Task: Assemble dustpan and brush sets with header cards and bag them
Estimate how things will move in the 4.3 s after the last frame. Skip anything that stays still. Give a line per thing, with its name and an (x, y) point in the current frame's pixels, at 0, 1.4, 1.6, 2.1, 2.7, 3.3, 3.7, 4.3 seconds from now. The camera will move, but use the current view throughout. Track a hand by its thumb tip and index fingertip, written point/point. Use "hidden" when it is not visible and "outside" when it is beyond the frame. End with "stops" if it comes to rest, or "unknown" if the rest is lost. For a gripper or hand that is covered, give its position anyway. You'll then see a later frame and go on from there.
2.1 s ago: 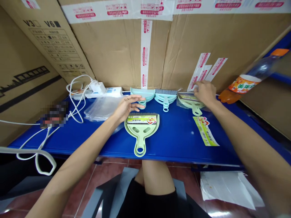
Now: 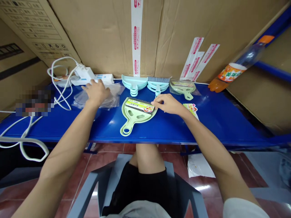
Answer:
green dustpan and brush set with header card: hidden (139, 114) (139, 114) (139, 114) (139, 114) (142, 114) (151, 92) (160, 81)
clear plastic bag: (103, 97) (105, 96) (104, 96) (103, 97) (95, 95) (95, 95) (102, 98) (105, 83)
left hand: (112, 89)/(105, 82) (102, 86)/(101, 78) (99, 82)/(101, 75) (119, 85)/(122, 83) (133, 99)/(135, 98) (139, 96)/(138, 96) (111, 84)/(109, 83) (102, 74)/(102, 76)

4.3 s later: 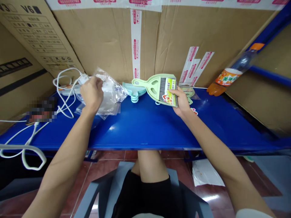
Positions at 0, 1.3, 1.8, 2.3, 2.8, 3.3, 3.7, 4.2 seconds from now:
green dustpan and brush set with header card: (159, 88) (145, 116) (150, 96) (147, 104) (150, 98) (154, 94) (154, 95) (156, 92)
clear plastic bag: (107, 91) (131, 127) (127, 104) (137, 102) (139, 102) (143, 95) (144, 97) (149, 94)
left hand: (104, 83)/(104, 85) (146, 124)/(145, 102) (105, 76)/(103, 79) (131, 90)/(128, 88) (133, 92)/(131, 88) (127, 86)/(128, 89) (131, 92)/(131, 94) (130, 92)/(130, 92)
right hand: (168, 91)/(169, 86) (149, 116)/(148, 106) (157, 98)/(162, 91) (156, 103)/(158, 95) (158, 97)/(163, 91) (164, 93)/(168, 88) (163, 94)/(167, 90) (174, 83)/(168, 88)

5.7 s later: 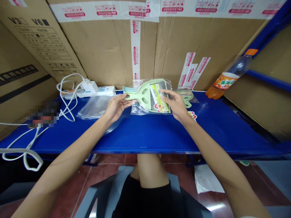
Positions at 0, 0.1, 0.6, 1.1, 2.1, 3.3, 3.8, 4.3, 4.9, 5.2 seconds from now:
green dustpan and brush set with header card: (150, 96) (151, 96) (149, 94) (150, 95) hidden (185, 95) stops
clear plastic bag: (150, 97) (151, 98) (153, 96) (153, 96) hidden (186, 95) stops
left hand: (127, 94)/(129, 96) (128, 94)/(129, 96) (125, 93)/(127, 95) (124, 92)/(126, 95) (138, 100)/(140, 100) (119, 97)/(122, 97) (135, 104)/(137, 101) (134, 105)/(134, 103) (135, 105)/(132, 104) (136, 101)/(130, 102)
right hand: (159, 97)/(159, 92) (159, 97)/(159, 92) (167, 94)/(169, 87) (162, 92)/(162, 88) unknown

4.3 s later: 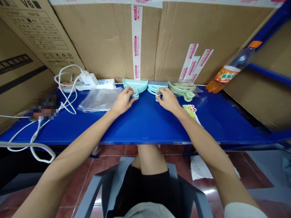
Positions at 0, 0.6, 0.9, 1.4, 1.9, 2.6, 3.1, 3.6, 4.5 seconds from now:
light blue dustpan: (136, 85) (135, 86) (135, 85) (130, 73) (156, 87) (146, 97) (142, 107) (132, 119) (136, 114)
light blue dustpan: (137, 88) (137, 89) (136, 88) (131, 77) (158, 92) (152, 102) (171, 109) (167, 115) (169, 114)
left hand: (136, 98)/(135, 96) (137, 98)/(133, 97) (138, 94)/(131, 95) (136, 92)/(130, 94) (142, 102)/(143, 90) (134, 91)/(132, 90) (127, 97)/(128, 97) (127, 101)/(128, 97) (144, 111)/(143, 108)
right hand: (158, 97)/(157, 95) (157, 101)/(157, 96) (157, 101)/(156, 97) (161, 81)/(162, 78) (161, 85)/(170, 70) (168, 79)/(160, 81) (176, 98)/(175, 96) (174, 106)/(176, 106) (167, 112)/(170, 107)

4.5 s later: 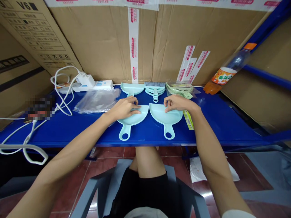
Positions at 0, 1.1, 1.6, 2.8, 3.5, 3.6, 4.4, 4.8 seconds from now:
light blue hand brush: (155, 88) (155, 88) (155, 88) (155, 88) (155, 88) (154, 90) (126, 112) (129, 111)
left hand: (140, 113)/(140, 109) (132, 100)/(132, 99) (132, 93)/(129, 97) (134, 95)/(128, 101) (135, 96)/(129, 102) (134, 96)/(128, 102) (125, 85)/(123, 92) (128, 88)/(124, 95)
right hand: (164, 113)/(167, 108) (158, 90)/(156, 92) (158, 94)/(156, 95) (156, 97)/(156, 97) (156, 99)/(155, 99) (156, 97)/(155, 97) (134, 130)/(130, 132) (120, 141)/(118, 127)

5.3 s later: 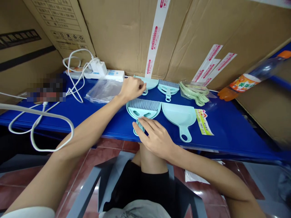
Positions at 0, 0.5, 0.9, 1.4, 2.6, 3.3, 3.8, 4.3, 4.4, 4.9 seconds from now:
light blue dustpan: (143, 112) (151, 94) (157, 87) (159, 82) (159, 79) (155, 81) (142, 116) (146, 115) (146, 116) (142, 113)
light blue hand brush: (144, 110) (155, 87) (163, 81) (163, 81) (162, 78) (158, 80) (146, 116) (150, 114) (150, 116) (145, 114)
left hand: (145, 84)/(140, 92) (144, 77)/(143, 82) (151, 83)/(150, 81) (153, 89)/(153, 78) (152, 88)/(151, 74) (148, 72)/(151, 74) (149, 109)/(155, 106) (162, 110)/(166, 102) (163, 116)/(167, 105) (156, 115)/(164, 107)
right hand: (142, 130)/(134, 124) (174, 90)/(168, 87) (185, 89)/(186, 85) (179, 88)/(176, 90) (178, 89)/(176, 87) (180, 88)/(174, 88) (171, 93)/(171, 97) (169, 101)/(167, 97) (170, 101)/(167, 98) (170, 96)/(171, 98)

